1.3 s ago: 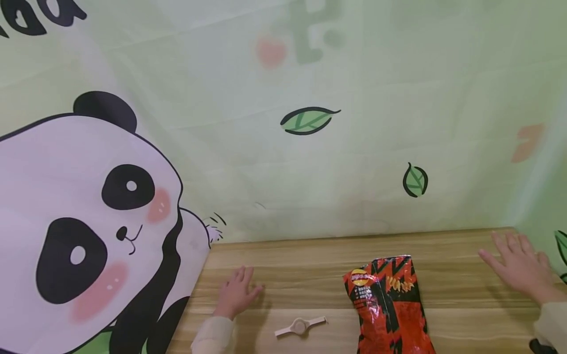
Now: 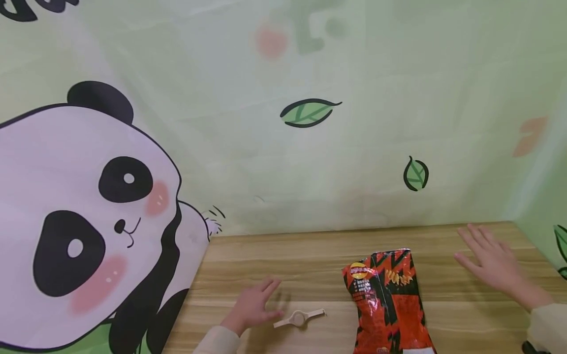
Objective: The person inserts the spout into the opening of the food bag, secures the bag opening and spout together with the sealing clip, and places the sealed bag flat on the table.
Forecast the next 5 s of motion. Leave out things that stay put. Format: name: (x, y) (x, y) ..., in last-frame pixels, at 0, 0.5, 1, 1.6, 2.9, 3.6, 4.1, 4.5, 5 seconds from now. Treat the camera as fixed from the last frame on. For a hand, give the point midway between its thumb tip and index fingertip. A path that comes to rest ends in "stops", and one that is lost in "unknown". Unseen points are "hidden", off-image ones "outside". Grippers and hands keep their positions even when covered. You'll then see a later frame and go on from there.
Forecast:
left hand: (278, 287) (285, 297) (290, 302) (294, 302) (299, 306) (297, 308) (297, 309) (298, 306) (298, 304)
right hand: (440, 234) (432, 242) (427, 247) (425, 251) (419, 258) (417, 260) stops

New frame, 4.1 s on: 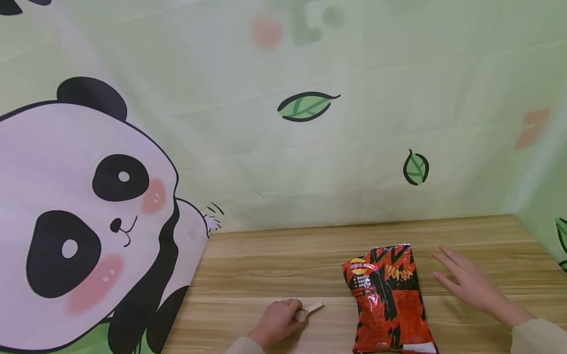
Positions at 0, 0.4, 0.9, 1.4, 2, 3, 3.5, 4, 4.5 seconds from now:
beige sealing clip: (303, 315) (304, 312) (304, 313) (303, 310) (300, 305) (303, 296) (308, 294) (318, 294) (325, 298)
beige capped spout: (301, 316) (302, 312) (301, 311) (299, 307) (297, 303) (300, 293) (306, 293) (315, 293) (321, 297)
left hand: (297, 305) (298, 302) (298, 300) (295, 296) (293, 291) (296, 285) (302, 285) (309, 285) (315, 287)

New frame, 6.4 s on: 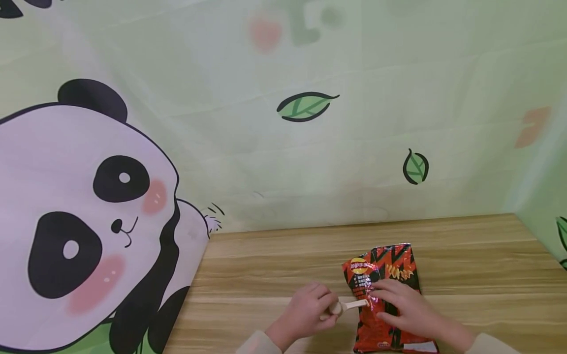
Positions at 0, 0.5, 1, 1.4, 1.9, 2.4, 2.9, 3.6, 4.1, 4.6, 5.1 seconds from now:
beige sealing clip: (338, 308) (341, 309) (341, 310) (341, 312) (342, 314) (342, 317) (340, 317) (333, 328) (330, 338) (334, 343) (333, 342)
beige capped spout: (336, 308) (337, 310) (338, 311) (337, 312) (338, 314) (338, 317) (335, 316) (328, 326) (326, 336) (329, 341) (329, 340)
left hand: (330, 297) (331, 299) (332, 300) (330, 301) (331, 303) (331, 308) (329, 304) (323, 314) (322, 323) (324, 330) (322, 330)
right hand: (362, 294) (357, 296) (357, 300) (356, 300) (357, 298) (357, 300) (355, 300) (348, 317) (346, 331) (349, 333) (347, 328)

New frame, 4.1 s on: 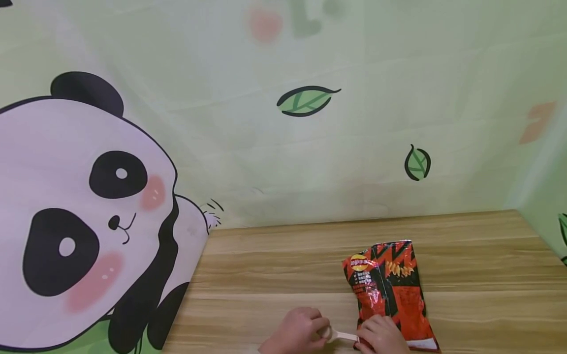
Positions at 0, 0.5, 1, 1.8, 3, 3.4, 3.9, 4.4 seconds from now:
beige sealing clip: (330, 334) (333, 340) (333, 339) (326, 334) (316, 332) (308, 330) (301, 327) (300, 327)
beige capped spout: (326, 332) (329, 338) (328, 337) (321, 333) (312, 334) (305, 332) (298, 328) (298, 324)
left hand: (321, 320) (324, 327) (322, 327) (315, 323) (305, 321) (299, 320) (292, 313) (292, 311)
right hand: (346, 328) (349, 330) (347, 324) (341, 321) (331, 311) (325, 311) (319, 311) (318, 313)

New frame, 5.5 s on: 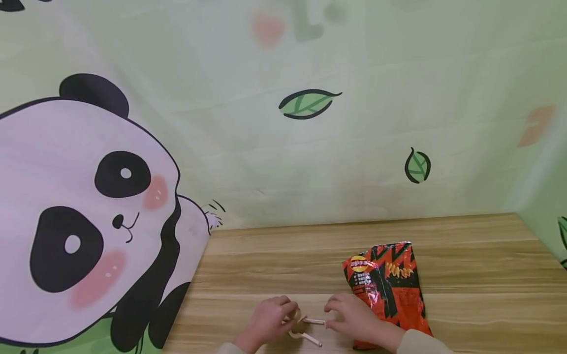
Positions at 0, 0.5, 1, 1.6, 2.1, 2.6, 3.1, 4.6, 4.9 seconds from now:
red and black chip bag: (390, 296) (390, 296) (390, 296) (390, 296) (390, 296) (388, 295) (387, 297) (383, 297) (382, 288)
beige capped spout: (293, 316) (293, 310) (294, 308) (293, 307) (293, 306) (293, 304) (299, 300) (323, 274) (328, 268)
left hand: (292, 304) (291, 300) (292, 297) (290, 297) (290, 296) (290, 295) (294, 290) (317, 265) (321, 261)
right hand: (318, 307) (328, 288) (339, 259) (351, 243) (352, 241) (353, 244) (354, 248) (356, 248) (357, 242)

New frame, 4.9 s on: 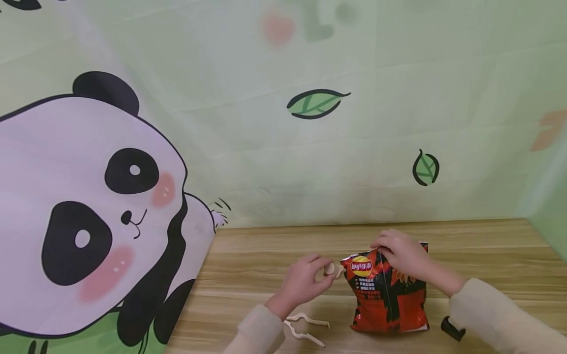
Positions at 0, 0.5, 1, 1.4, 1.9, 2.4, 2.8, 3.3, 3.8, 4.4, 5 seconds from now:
beige capped spout: (333, 268) (338, 261) (345, 257) (347, 257) (348, 259) (349, 259) (348, 258) (350, 258) (352, 263) stops
left hand: (326, 261) (330, 253) (337, 248) (339, 249) (340, 250) (339, 250) (339, 249) (341, 250) (345, 254) stops
right hand: (363, 244) (360, 248) (360, 254) (359, 255) (358, 257) (357, 259) (357, 259) (358, 259) (357, 258) (356, 262) (355, 262)

